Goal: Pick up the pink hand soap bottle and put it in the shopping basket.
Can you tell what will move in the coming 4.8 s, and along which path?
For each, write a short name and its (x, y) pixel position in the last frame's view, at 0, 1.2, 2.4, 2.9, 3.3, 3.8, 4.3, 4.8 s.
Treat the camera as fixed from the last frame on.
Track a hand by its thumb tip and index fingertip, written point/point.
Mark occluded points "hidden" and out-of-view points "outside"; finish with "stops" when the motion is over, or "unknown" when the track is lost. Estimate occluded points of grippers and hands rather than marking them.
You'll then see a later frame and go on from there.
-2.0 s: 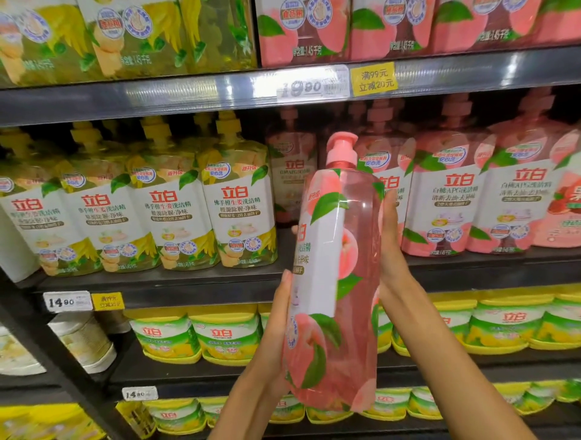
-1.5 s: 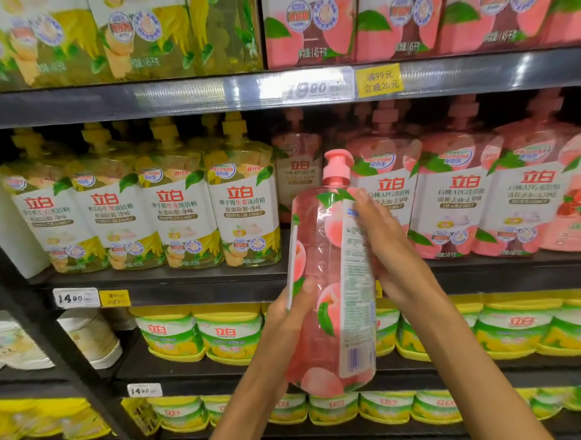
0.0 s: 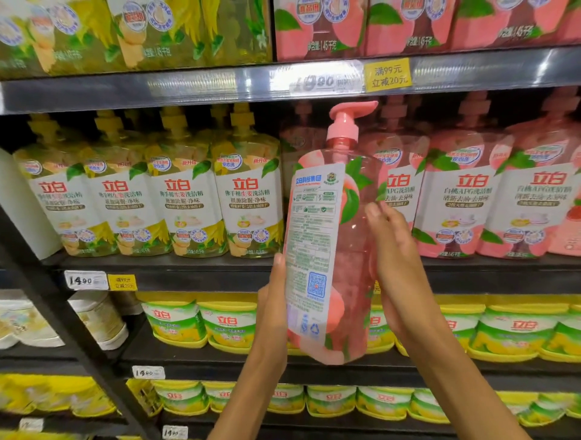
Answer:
pink peach pump bottle: (332, 247) (341, 271) (343, 240) (324, 244) (319, 205) (319, 198) (319, 197) (319, 203)
left hand: (291, 249)/(320, 260) (314, 254)/(343, 267) (324, 301)/(310, 252) (318, 252)/(314, 246) (315, 216)/(306, 208) (319, 218)/(302, 200) (321, 222)/(284, 196) (322, 239)/(283, 204)
right hand: (361, 202)/(356, 191) (347, 201)/(330, 210) (345, 301)/(339, 217) (328, 212)/(335, 185) (318, 179)/(330, 155) (323, 175)/(356, 126) (323, 174)/(348, 132) (325, 174)/(352, 133)

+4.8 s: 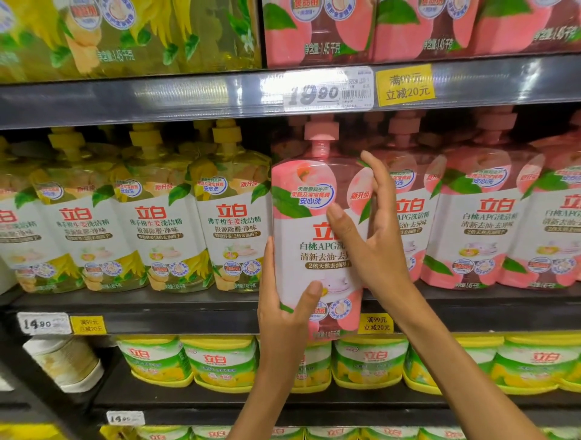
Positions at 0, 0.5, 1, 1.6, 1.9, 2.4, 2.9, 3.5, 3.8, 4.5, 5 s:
pink peach pump bottle: (320, 238) (319, 237) (314, 227) (316, 221) (316, 220) (314, 216) stops
pink peach pump bottle: (410, 210) (410, 210) (410, 210) (410, 210) (410, 210) (410, 210) (410, 210) (435, 216) (436, 220) (456, 251) (520, 314)
left hand: (325, 282)/(277, 235) (315, 271)/(279, 234) (321, 264)/(274, 228) (331, 278)/(278, 243) (327, 278)/(278, 246) (322, 280)/(282, 249) (322, 283)/(288, 247) (404, 242)/(350, 226) (390, 240)/(366, 239) (407, 251)/(381, 247) (464, 296)/(469, 294)
right hand: (328, 205)/(360, 154) (324, 197)/(357, 151) (317, 197)/(353, 152) (319, 200)/(356, 161) (315, 234)/(354, 155) (313, 227)/(350, 164) (371, 176)/(413, 144) (394, 190)/(446, 161) (394, 191)/(430, 162) (411, 170)/(429, 153) (481, 207)/(436, 201)

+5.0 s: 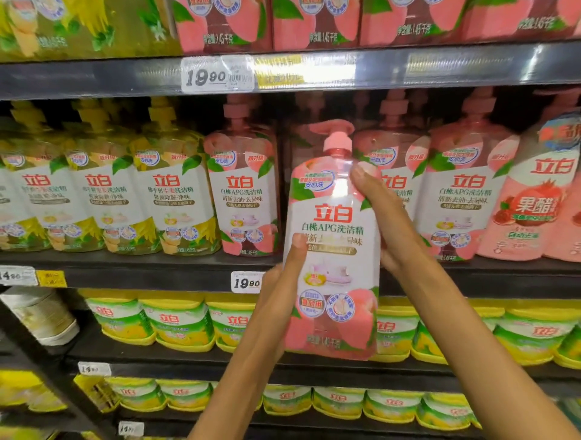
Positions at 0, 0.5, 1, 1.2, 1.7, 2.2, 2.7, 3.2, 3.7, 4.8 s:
pink peach pump bottle: (334, 252) (347, 261) (339, 285) (342, 295) (348, 297) (314, 288) (346, 282) (359, 297) (337, 279) (349, 250)
left hand: (310, 243)/(337, 249) (289, 253)/(329, 250) (283, 253)/(327, 254) (298, 264)/(338, 263) (286, 279)/(334, 270) (280, 277)/(309, 268) (297, 274)/(333, 277) (308, 266)/(340, 261) (293, 269)/(315, 260) (326, 328)/(308, 266)
right hand: (346, 176)/(334, 176) (395, 168)/(357, 173) (346, 177)/(337, 181) (335, 178)/(326, 192) (352, 199)/(330, 207) (330, 201)/(301, 226) (376, 209)/(352, 200) unknown

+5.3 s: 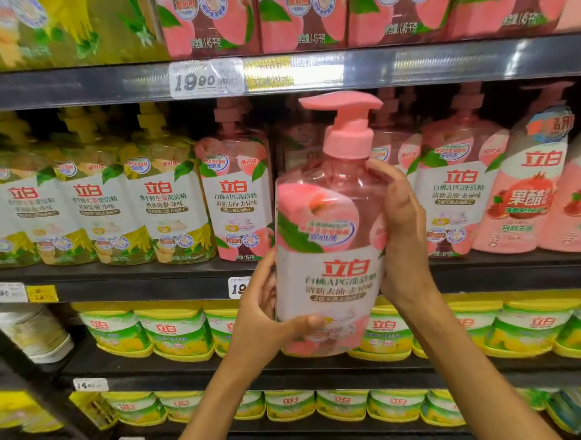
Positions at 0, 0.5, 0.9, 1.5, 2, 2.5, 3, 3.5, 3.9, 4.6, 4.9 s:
pink peach pump bottle: (330, 254) (341, 243) (336, 249) (309, 214) (304, 202) (305, 196) (305, 187) stops
pink peach pump bottle: (398, 156) (398, 156) (398, 156) (398, 156) (398, 156) (398, 156) (398, 156) (398, 156) (468, 162) (483, 170) (516, 171)
left hand: (329, 320)/(292, 248) (342, 308)/(299, 244) (336, 302)/(292, 242) (297, 234)/(294, 215) (305, 231)/(289, 209) (303, 222)/(268, 197) (323, 244)/(273, 209) (365, 237)/(341, 197) (385, 217)/(341, 190) (379, 206)/(345, 190) (388, 213)/(347, 194)
right hand: (390, 178)/(356, 156) (414, 172)/(356, 157) (388, 173)/(361, 158) (317, 140)/(330, 125) (316, 144)/(327, 128) (312, 149)/(330, 134) (314, 169)/(338, 147) (377, 139)/(416, 155) (381, 154)/(420, 146) (372, 159)/(397, 122) (385, 151)/(405, 122)

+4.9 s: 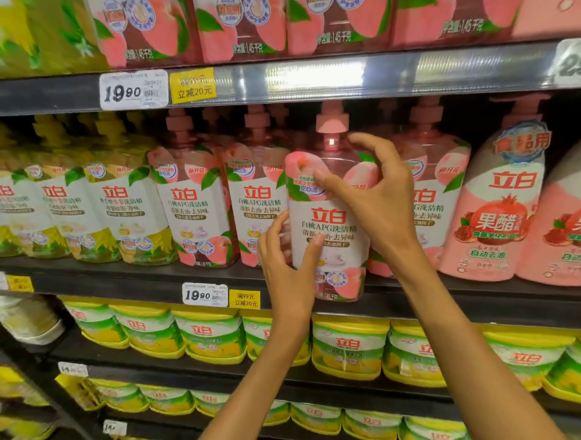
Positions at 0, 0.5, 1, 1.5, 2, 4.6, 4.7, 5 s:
pink peach pump bottle: (330, 216) (334, 224) (334, 271) (329, 287) (335, 287) (334, 290) (330, 290) (338, 291)
left hand: (322, 233)/(289, 208) (314, 245)/(296, 236) (306, 279)/(327, 272) (279, 275)/(319, 273) (284, 270)/(313, 265) unknown
right hand: (317, 168)/(348, 136) (332, 167)/(363, 143) (359, 204)/(358, 187) (373, 179)/(350, 182) (377, 178)/(339, 183) (384, 196)/(346, 198) (378, 188)/(337, 197) (377, 202)/(351, 196)

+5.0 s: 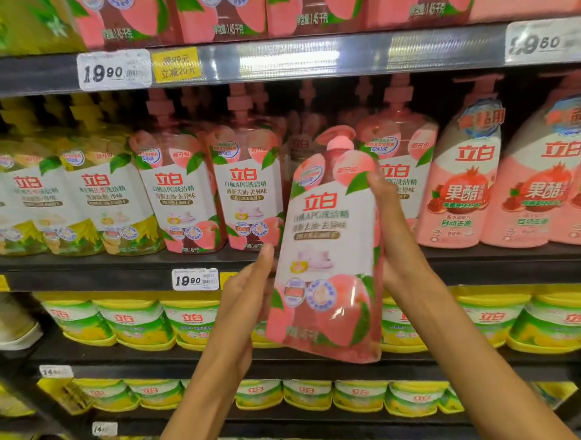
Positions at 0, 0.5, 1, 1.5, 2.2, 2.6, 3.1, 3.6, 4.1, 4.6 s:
pink peach pump bottle: (329, 252) (323, 262) (335, 269) (325, 244) (319, 214) (312, 195) (313, 192) (314, 182) stops
left hand: (278, 247)/(307, 257) (297, 265)/(311, 256) (301, 270)/(325, 260) (327, 309)/(308, 248) (313, 254)/(301, 216) (311, 234)/(291, 197) (309, 232)/(278, 201) (315, 216)/(281, 201) (313, 227)/(287, 194) (390, 219)/(352, 187)
right hand: (359, 174)/(334, 173) (335, 187)/(310, 195) (337, 193)/(320, 194) (341, 202)/(332, 188) (331, 159)/(332, 147) (318, 148)/(336, 117) (325, 159)/(356, 122) (313, 172)/(353, 135) (325, 167)/(367, 131) (389, 146)/(428, 142)

